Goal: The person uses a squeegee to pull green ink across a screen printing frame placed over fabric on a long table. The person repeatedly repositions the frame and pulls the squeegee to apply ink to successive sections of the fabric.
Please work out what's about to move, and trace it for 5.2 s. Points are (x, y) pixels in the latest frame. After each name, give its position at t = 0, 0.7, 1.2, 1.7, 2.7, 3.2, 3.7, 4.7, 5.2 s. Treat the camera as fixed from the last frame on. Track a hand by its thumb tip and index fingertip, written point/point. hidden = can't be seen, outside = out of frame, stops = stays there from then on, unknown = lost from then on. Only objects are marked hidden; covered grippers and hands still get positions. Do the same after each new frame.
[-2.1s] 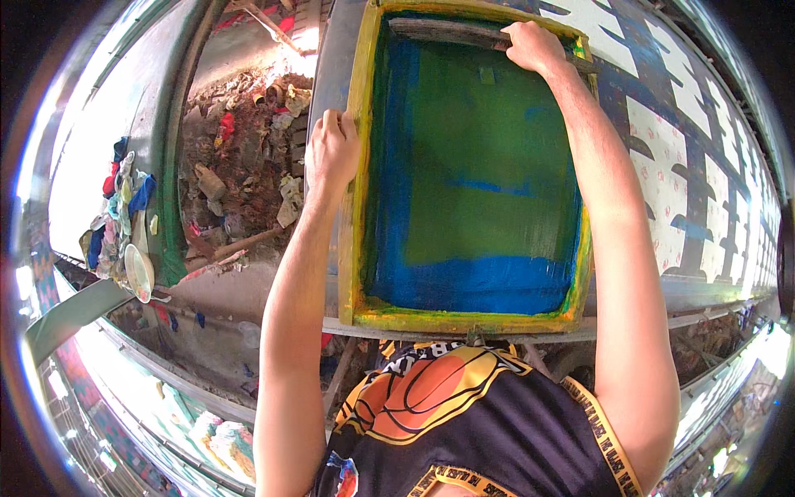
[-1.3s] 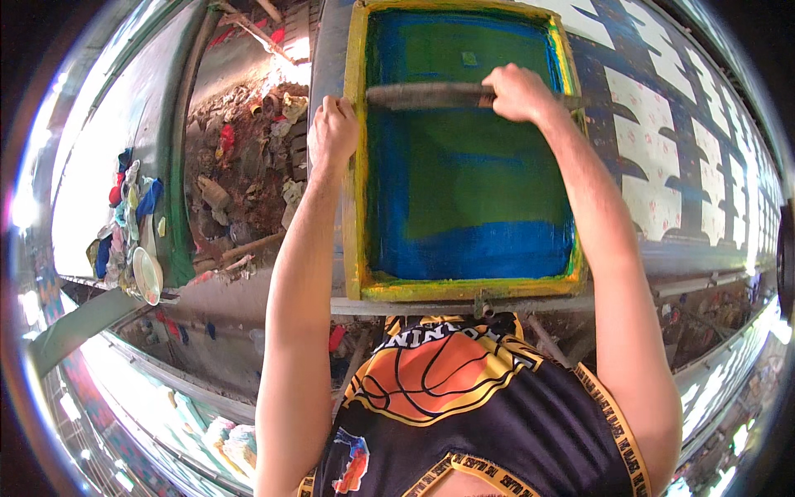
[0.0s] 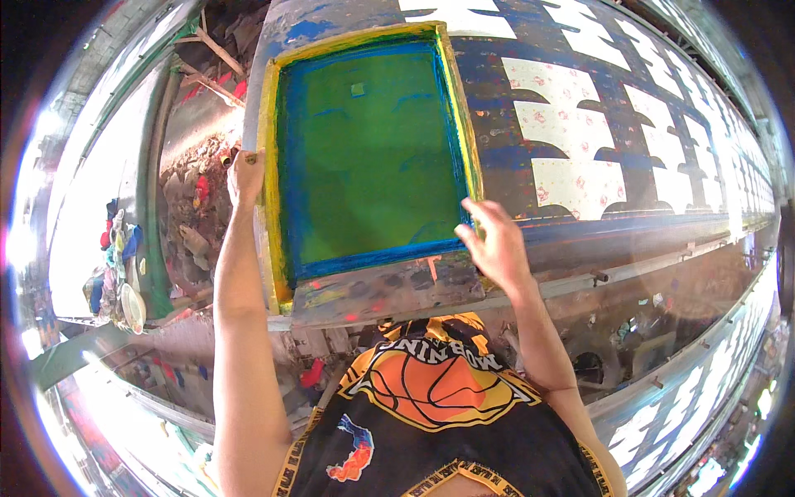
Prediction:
yellow screen printing frame with green mesh: (366, 162) (385, 151) (530, 129) (565, 137) (555, 148) stops
paint-stained wooden squeegee: (383, 287) (387, 290) (545, 250) (581, 254) (589, 243) (597, 236) (586, 211) (534, 41) (564, 127)
left hand: (263, 148)/(254, 154) (258, 145)/(249, 153) (395, 91)/(382, 91) (447, 108)/(434, 106) (472, 105)/(457, 103) (475, 104)/(460, 104) (476, 106)/(460, 105) (466, 112)/(456, 111) (469, 107)/(455, 107)
right hand: (462, 230)/(468, 203) (486, 219)/(498, 186) (611, 197)/(614, 173) (632, 211)/(637, 188) (602, 247)/(591, 231) (616, 238)/(601, 223) (602, 220)/(589, 200) (543, 43)/(540, 39) (578, 131)/(570, 128)

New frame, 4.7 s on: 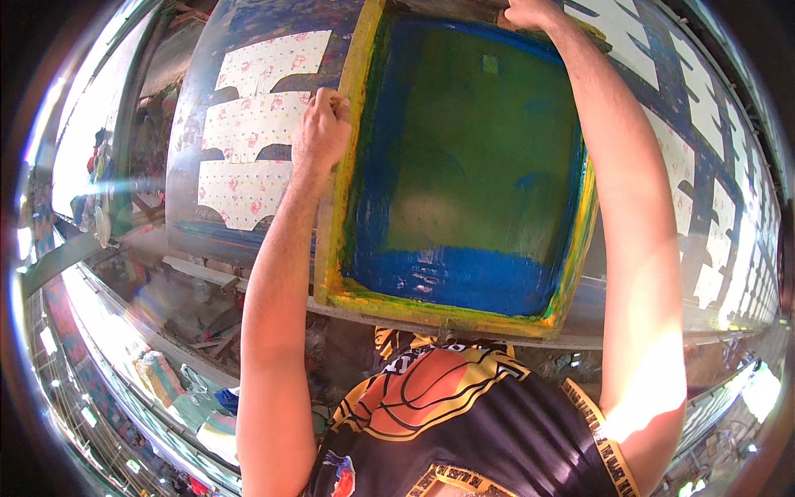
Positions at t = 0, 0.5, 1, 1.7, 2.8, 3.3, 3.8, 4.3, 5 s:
yellow screen printing frame with green mesh: (466, 159) (471, 157) (476, 163) (467, 147) (493, 140) (625, 194) (657, 216) (633, 204) (641, 221)
paint-stained wooden squeegee: (503, 15) (481, 136) (457, 287) (430, 280) (437, 299) (579, 311) (618, 324) (597, 315) (631, 319)
left hand: (342, 102)/(336, 99) (347, 95)/(339, 93) (353, 91)/(341, 87) (341, 92)/(329, 87) (327, 91)/(317, 89) (504, 93)/(488, 83) (580, 140)/(565, 127) (595, 140)/(566, 135) (605, 142)/(582, 139)
right hand: (514, 18)/(516, 14) (501, 146)/(494, 138) (475, 296)/(463, 273) (458, 338)/(458, 309) (566, 277)/(589, 251) (662, 283)/(672, 268) (672, 298)/(684, 280) (656, 324)/(665, 301) (641, 326)/(642, 308)

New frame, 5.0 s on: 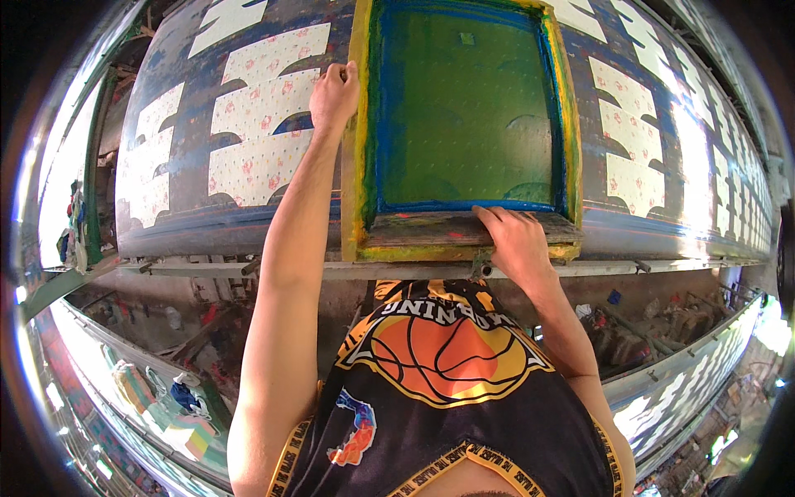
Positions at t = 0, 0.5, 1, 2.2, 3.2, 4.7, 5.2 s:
yellow screen printing frame with green mesh: (463, 122) (467, 120) (463, 111) (459, 115) (463, 118) (507, 103) (620, 136)
paint-stained wooden squeegee: (472, 230) (473, 227) (473, 150) (467, 45) (478, 237) (496, 242) (615, 248)
left hand: (352, 63)/(345, 73) (356, 64)/(349, 72) (347, 67)/(344, 76) (336, 72)/(334, 78) (355, 78)/(333, 72) (352, 64)/(339, 64) (529, 79)/(510, 72)
right hand: (499, 239)/(482, 212) (505, 234)/(485, 212) (493, 159)/(476, 137) (481, 47)/(475, 46) (482, 249)/(480, 234) (587, 198)/(598, 170) (659, 213)/(664, 193)

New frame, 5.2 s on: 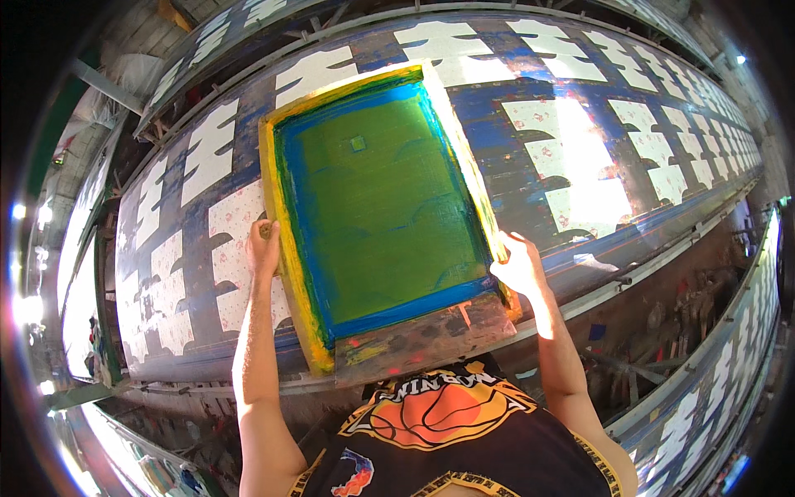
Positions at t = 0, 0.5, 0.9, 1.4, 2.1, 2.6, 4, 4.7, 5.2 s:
yellow screen printing frame with green mesh: (383, 214) (410, 212) (410, 216) (413, 220) (410, 223) (405, 219) (408, 219) (415, 219) (417, 217)
paint-stained wooden squeegee: (422, 339) (452, 332) (449, 334) (451, 322) (449, 313) (405, 203) (427, 247) (448, 326) (447, 333)
left hand: (275, 223)/(266, 223) (299, 216)/(291, 218) (307, 216)/(298, 217) (311, 212)/(302, 213) (313, 210)/(305, 213) (305, 211)/(304, 216) (306, 211)/(301, 219) (307, 211)/(297, 213) (300, 215)/(290, 219)
right hand: (496, 264)/(497, 233) (521, 258)/(525, 225) (473, 354)/(459, 333) (477, 322)/(461, 310) (473, 311)/(459, 297) (422, 200)/(411, 196) (446, 238)/(435, 237) (462, 326)/(449, 315) (519, 279)/(520, 257)

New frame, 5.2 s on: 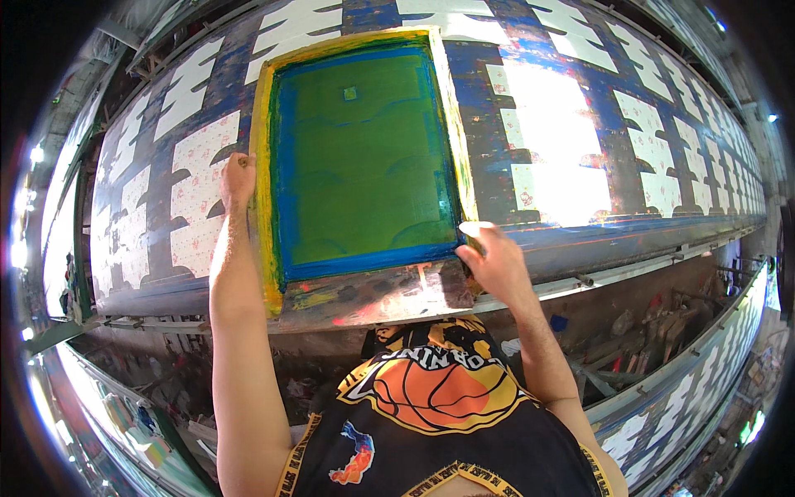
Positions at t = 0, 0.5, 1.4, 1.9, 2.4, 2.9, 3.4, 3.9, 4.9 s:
yellow screen printing frame with green mesh: (363, 168) (363, 166) (501, 146) (549, 150) (522, 157) (537, 158) (542, 165) (542, 156) (535, 160)
paint-stained wooden squeegee: (375, 294) (377, 298) (517, 274) (566, 269) (535, 275) (578, 254) (574, 248) (553, 153) (527, 59)
left hand: (253, 155)/(245, 159) (251, 158)/(244, 161) (351, 116)/(340, 118) (431, 118)/(414, 119) (437, 120)/(419, 118) (454, 113)/(433, 116) (453, 110)/(438, 115) (451, 114)/(438, 122) (448, 116)/(437, 125)
right hand: (457, 251)/(465, 228) (466, 247)/(474, 215) (590, 221)/(592, 196) (620, 225)/(621, 200) (612, 239)/(616, 216) (589, 259)/(579, 244) (592, 250)/(580, 236) (568, 159)/(555, 146) (535, 62)/(526, 56)

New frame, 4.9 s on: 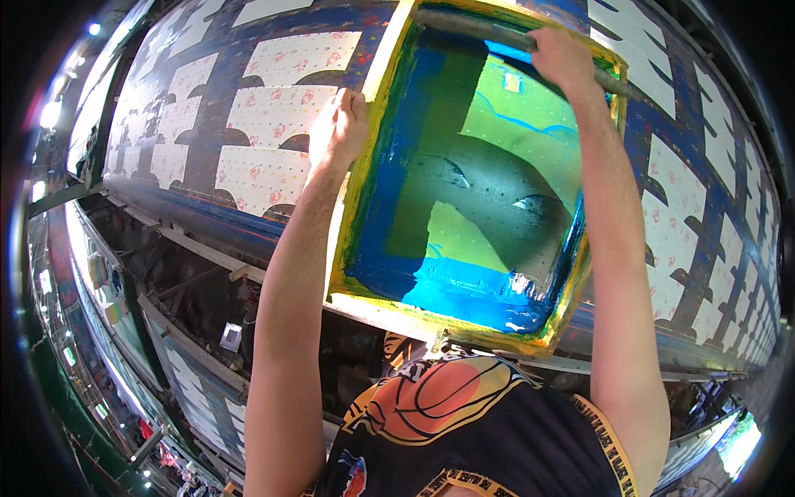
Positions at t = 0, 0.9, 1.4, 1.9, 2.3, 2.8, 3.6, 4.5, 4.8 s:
yellow screen printing frame with green mesh: (472, 174) (484, 179) (487, 175) (469, 162) (485, 172) (502, 169) (662, 254) (639, 245) (646, 250)
paint-stained wooden squeegee: (528, 45) (459, 287) (452, 307) (424, 291) (438, 312) (436, 319) (615, 358) (618, 360) (624, 351)
left hand: (359, 96)/(355, 102) (371, 88)/(365, 91) (380, 89)/(366, 89) (360, 86)/(353, 91) (353, 90)/(346, 95) (353, 87)/(342, 91) (598, 173)/(582, 156) (606, 169)/(586, 159) (612, 174)/(591, 162)
right hand: (536, 51)/(530, 41) (480, 297)/(470, 279) (459, 318)/(455, 304) (522, 325)/(534, 304) (548, 300)/(568, 281) (558, 308)/(580, 283) (666, 336)/(681, 319) (631, 373)/(631, 357) (636, 360)/(633, 344)

